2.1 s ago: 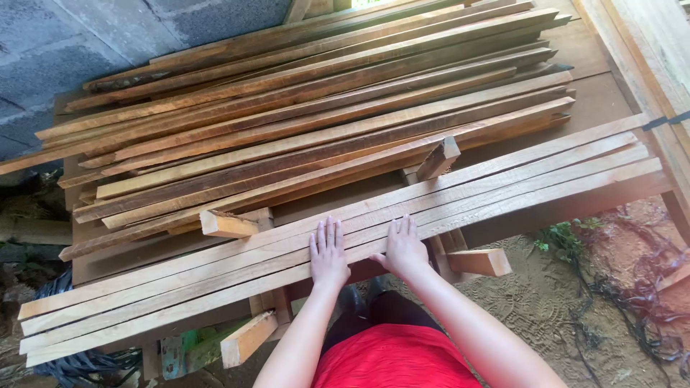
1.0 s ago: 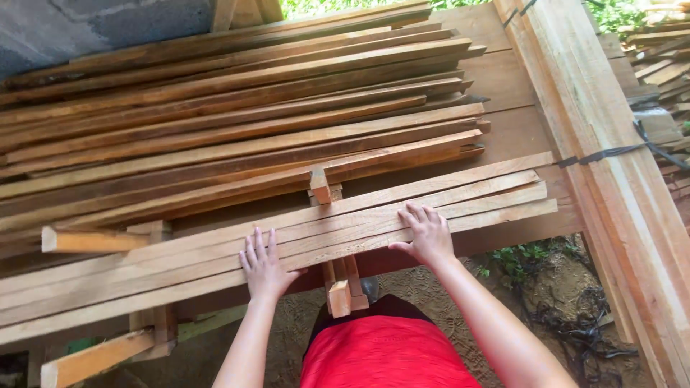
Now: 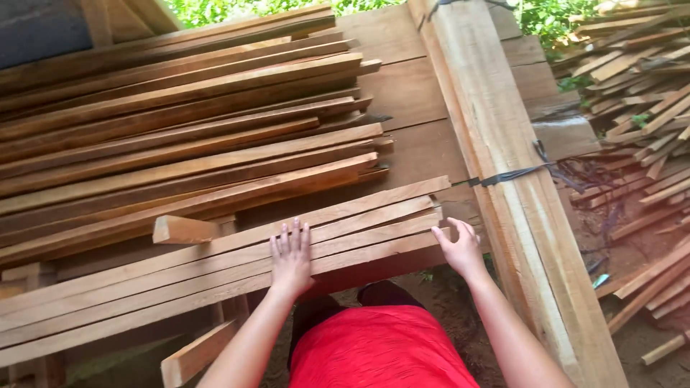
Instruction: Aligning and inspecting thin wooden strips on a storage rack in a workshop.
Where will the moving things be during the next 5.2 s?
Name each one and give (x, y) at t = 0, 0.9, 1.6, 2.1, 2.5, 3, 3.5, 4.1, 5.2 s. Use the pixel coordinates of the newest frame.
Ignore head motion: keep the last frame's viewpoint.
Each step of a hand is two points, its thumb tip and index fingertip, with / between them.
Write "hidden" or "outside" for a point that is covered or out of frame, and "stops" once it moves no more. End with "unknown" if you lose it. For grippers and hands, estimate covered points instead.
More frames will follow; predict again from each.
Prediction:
pale wooden strip with a chipped end: (226, 245) (226, 245) (226, 245) (226, 245) (226, 245) (226, 245) (226, 245) (226, 245) (240, 244)
pale wooden strip: (221, 262) (221, 262) (221, 262) (221, 262) (221, 262) (238, 259) (239, 260) (202, 269) (201, 273)
pale wooden strip: (221, 278) (240, 279) (221, 279) (217, 282) (218, 283) (193, 286) stops
pale wooden strip: (224, 292) (223, 297) (214, 296) (200, 307) (198, 312) stops
left hand: (311, 279)/(306, 227) (323, 281)/(313, 227) (345, 281)/(313, 224) (346, 282)/(314, 224) (346, 269)/(313, 222) (343, 263)/(311, 218) (344, 264)/(311, 218) (342, 266)/(312, 215) (348, 264)/(314, 213)
right hand: (436, 230)/(453, 218) (397, 236)/(405, 227) (423, 234)/(421, 234) (397, 238)/(399, 227) (407, 243)/(401, 231) (441, 214)/(446, 214) (429, 217)/(431, 217) (385, 227)/(386, 225) (455, 195)/(456, 189)

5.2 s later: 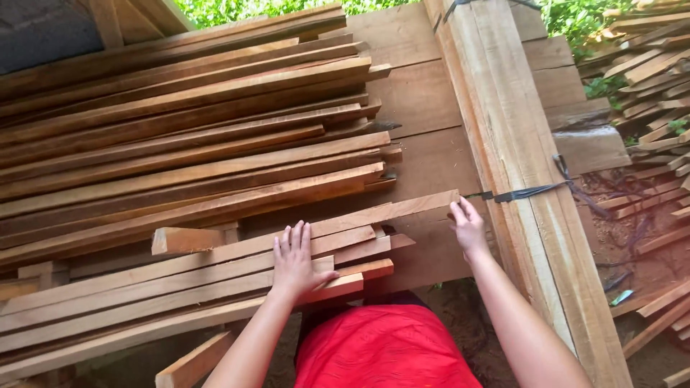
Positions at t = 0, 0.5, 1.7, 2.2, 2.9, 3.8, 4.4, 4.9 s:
pale wooden strip with a chipped end: (232, 251) (211, 261) (182, 266) (186, 266) (193, 265) (191, 255) (209, 251) (201, 251)
orange-brown wooden strip: hidden hidden (353, 218) (353, 218) (359, 219) (360, 211) (374, 210) (374, 210)
left hand: (337, 277)/(303, 224) (334, 282)/(304, 224) (333, 261)/(308, 221) (330, 255)/(306, 227) (335, 245)/(308, 231) (346, 231)/(326, 213) (376, 226)/(357, 207) (375, 227)/(357, 209)
right hand: (453, 205)/(456, 197) (407, 215)/(423, 204) (387, 218)/(391, 218) (397, 233)/(399, 232) (389, 212)/(387, 215) (389, 201)/(385, 210) (381, 233)/(378, 242) (384, 233)/(380, 240)

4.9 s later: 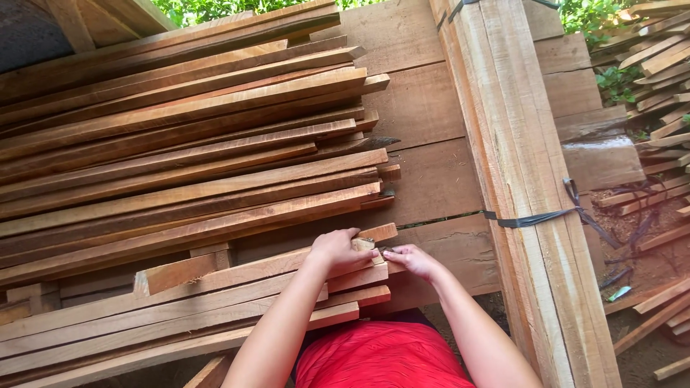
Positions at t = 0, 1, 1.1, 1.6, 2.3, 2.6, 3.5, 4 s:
right hand: (386, 255)/(381, 260) (399, 201)/(370, 228) (400, 198)/(369, 225) (395, 204)/(385, 220) (398, 203)/(388, 217) (399, 203)/(385, 217) (387, 250)/(382, 250) (393, 248)/(386, 247)

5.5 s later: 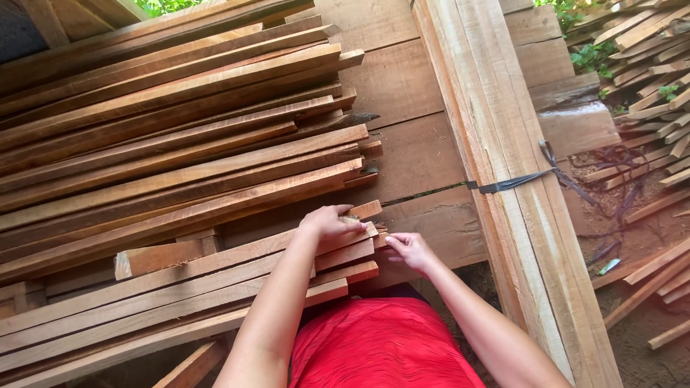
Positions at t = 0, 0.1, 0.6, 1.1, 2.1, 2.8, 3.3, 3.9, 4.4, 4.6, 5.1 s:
left hand: (366, 230)/(351, 206) (365, 230)/(350, 207) (365, 229)/(351, 207) (365, 227)/(351, 206) (364, 226)/(349, 206) (365, 227)/(352, 207) (367, 225)/(353, 205) (368, 223)/(353, 205) (365, 205)/(353, 204) (366, 204)/(356, 207) (372, 202)/(360, 207)
right hand: (389, 239)/(382, 239) (388, 238)/(381, 238) (385, 237)/(381, 235) (362, 263)/(364, 261) (403, 220)/(392, 227) (412, 211)/(385, 226) (386, 207)/(377, 222) (381, 218)/(372, 222) (395, 195)/(381, 208) (394, 197)/(382, 211) (391, 177)/(371, 190)

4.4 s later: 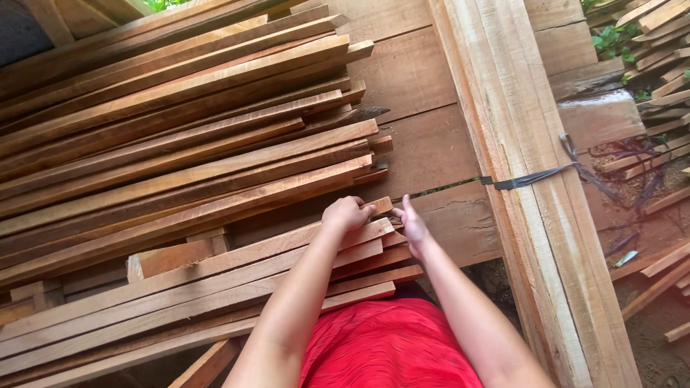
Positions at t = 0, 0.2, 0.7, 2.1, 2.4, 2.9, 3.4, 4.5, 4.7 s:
pale wooden strip with a chipped end: (189, 274) (192, 274) (190, 276) (191, 257) stops
orange-brown wooden strip: (377, 207) (378, 208) (383, 207) (359, 216) (358, 222) (336, 238) stops
left hand: (375, 208)/(363, 206) (377, 207)/(367, 209) (383, 205)/(371, 210) (327, 230)/(305, 210) (305, 242)/(293, 224) (214, 314)/(221, 294) (185, 323)/(139, 287) (103, 350)/(68, 306) (102, 348)/(69, 303)
right hand: (406, 196)/(392, 209) (406, 199)/(393, 212) (402, 178)/(381, 191) (401, 196)/(392, 200) (384, 210)/(386, 205) (242, 306)/(249, 268) (246, 309)/(250, 261) (119, 352)/(112, 302) (128, 343)/(108, 293)

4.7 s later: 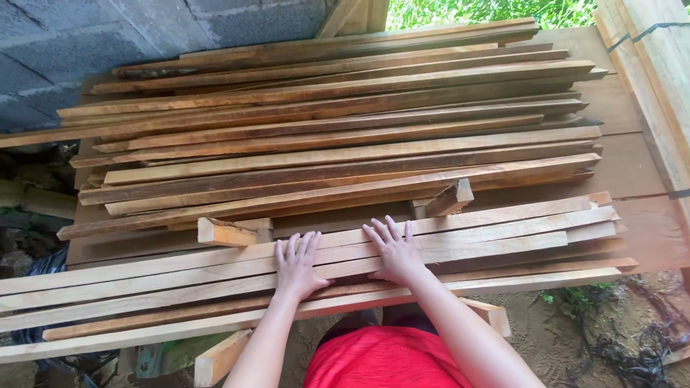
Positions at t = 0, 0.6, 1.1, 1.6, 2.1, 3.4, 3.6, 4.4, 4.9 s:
pale wooden strip with a chipped end: (296, 246) (296, 246) (296, 246) (296, 246) (296, 246) (491, 217) (490, 213) stops
left hand: (330, 284)/(316, 232) (332, 283)/(319, 235) (364, 278)/(337, 226) (413, 272)/(400, 227) (419, 273)/(405, 228) (572, 191)/(543, 214) (569, 192)/(538, 214) (568, 187)/(531, 211) (581, 193)/(544, 211)
right hand: (371, 279)/(366, 225) (377, 277)/(366, 223) (398, 250)/(406, 214) (493, 264)/(500, 213) (503, 264)/(507, 209) (611, 242)/(607, 186) (611, 242)/(604, 187) (619, 242)/(612, 189) (653, 199)/(635, 177)

